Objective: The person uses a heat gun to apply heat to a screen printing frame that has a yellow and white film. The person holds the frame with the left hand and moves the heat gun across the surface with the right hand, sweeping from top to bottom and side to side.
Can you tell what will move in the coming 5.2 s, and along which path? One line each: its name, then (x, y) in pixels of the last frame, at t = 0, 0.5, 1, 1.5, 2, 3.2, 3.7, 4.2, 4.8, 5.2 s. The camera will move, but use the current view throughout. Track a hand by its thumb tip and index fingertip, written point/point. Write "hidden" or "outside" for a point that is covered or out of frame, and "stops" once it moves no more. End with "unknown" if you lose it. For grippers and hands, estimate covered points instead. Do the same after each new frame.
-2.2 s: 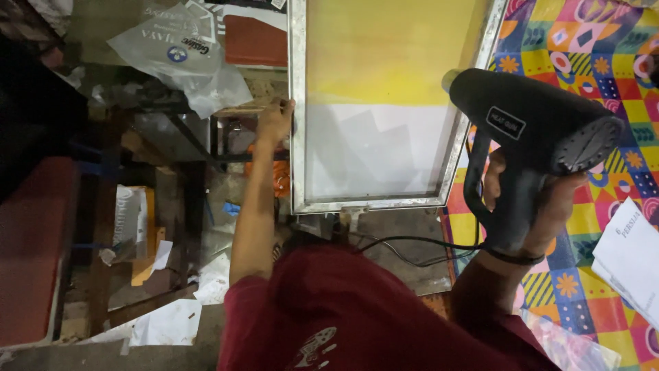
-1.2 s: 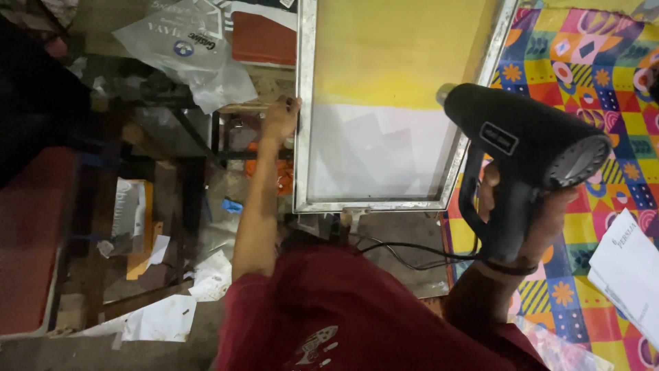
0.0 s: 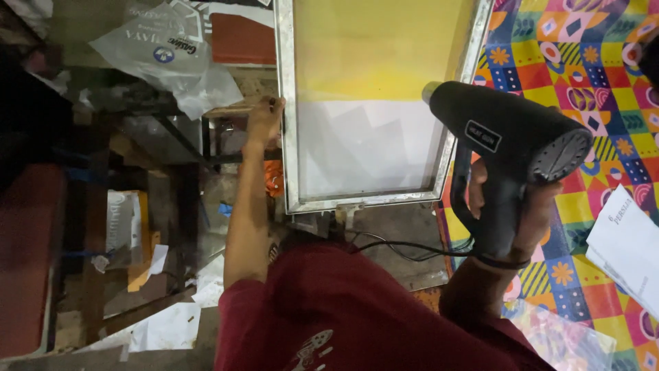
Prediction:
left hand: (282, 97)/(279, 106) (281, 96)/(278, 102) (281, 96)/(277, 103) (283, 93)/(274, 96) (282, 95)/(275, 99) (289, 94)/(290, 105) (294, 88)/(290, 93) (293, 90)/(292, 98) (291, 91)/(279, 96) (299, 94)/(282, 97)
right hand: (555, 190)/(475, 176) (591, 191)/(526, 151) (588, 191)/(529, 153) (532, 193)/(467, 153) (493, 183)/(435, 154) (587, 224)/(510, 198) (523, 209)/(496, 143) (545, 232)/(527, 161) (584, 244)/(529, 188) (583, 248)/(515, 199)

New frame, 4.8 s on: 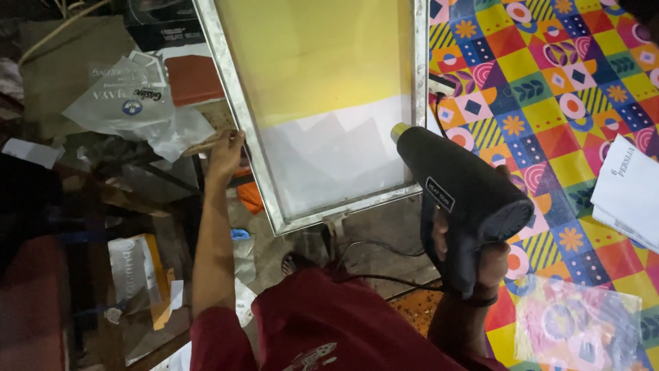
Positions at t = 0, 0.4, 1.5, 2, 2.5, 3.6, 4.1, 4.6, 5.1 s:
right hand: (508, 249)/(460, 195) (523, 245)/(460, 201) (497, 241)/(445, 195) (431, 249)/(396, 173) (409, 272)/(398, 183) (500, 235)/(454, 186) (517, 232)/(465, 197) (521, 208)/(481, 168) (523, 182)/(483, 139)

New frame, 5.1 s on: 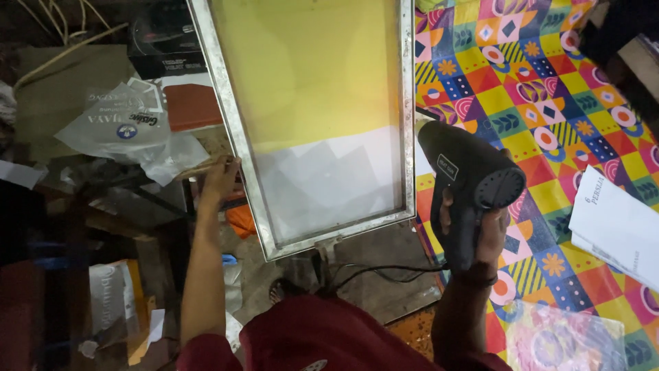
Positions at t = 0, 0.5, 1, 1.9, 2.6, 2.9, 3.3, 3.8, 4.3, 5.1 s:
right hand: (511, 210)/(472, 170) (518, 205)/(481, 155) (514, 210)/(467, 167) (496, 234)/(457, 199) (495, 198)/(461, 168) (498, 187)/(463, 144) (488, 167)/(458, 122) (465, 143)/(412, 122) (378, 133)/(338, 96) (364, 184)/(318, 153)

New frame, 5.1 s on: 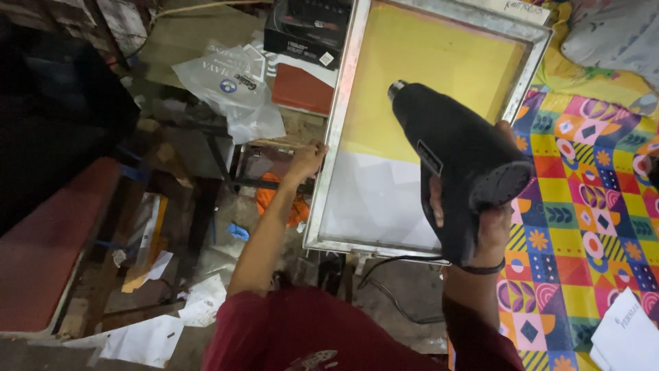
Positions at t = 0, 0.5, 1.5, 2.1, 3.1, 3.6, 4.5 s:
right hand: (494, 207)/(447, 166) (483, 257)/(438, 211) (615, 303)/(554, 257) (555, 261)/(500, 206) (577, 271)/(538, 227) (537, 271)/(556, 257) (468, 302)/(457, 221)

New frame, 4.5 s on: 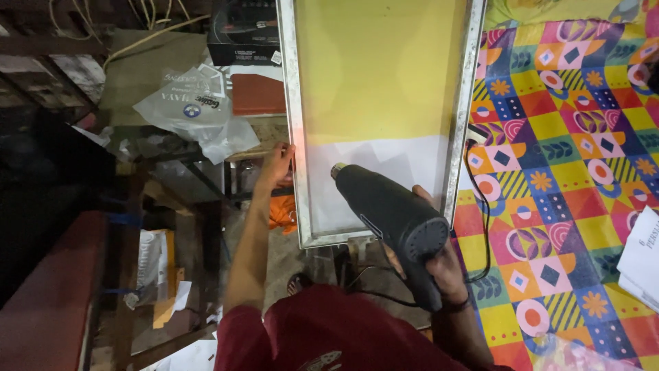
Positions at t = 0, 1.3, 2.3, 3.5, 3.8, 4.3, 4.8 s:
left hand: (295, 145)/(291, 149) (293, 146)/(287, 150) (294, 143)/(292, 151) (294, 143)/(291, 148) (293, 146)/(291, 149) (297, 147)/(294, 153) (300, 176)/(293, 158)
right hand: (431, 274)/(416, 194) (550, 216)/(497, 213) (544, 88)/(488, 86) (413, 89)/(373, 53) (408, 140)/(374, 89) (460, 217)/(421, 169) (528, 206)/(478, 181)

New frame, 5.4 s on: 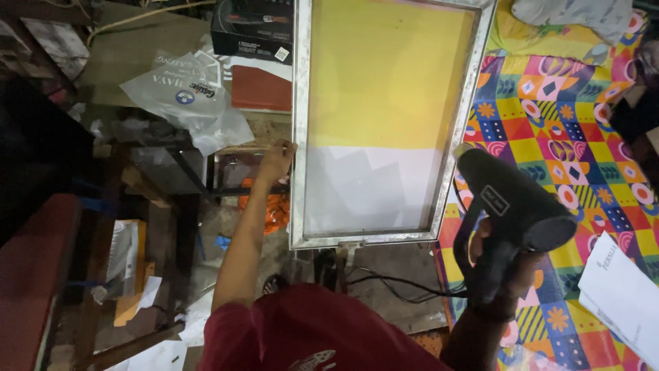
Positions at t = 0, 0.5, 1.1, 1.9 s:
left hand: (294, 143)/(292, 150) (297, 157)/(288, 161) (297, 174)/(286, 177) (272, 219)/(267, 226)
right hand: (541, 250)/(498, 215) (473, 260)/(428, 203) (474, 263)/(475, 187) (518, 223)/(546, 181)

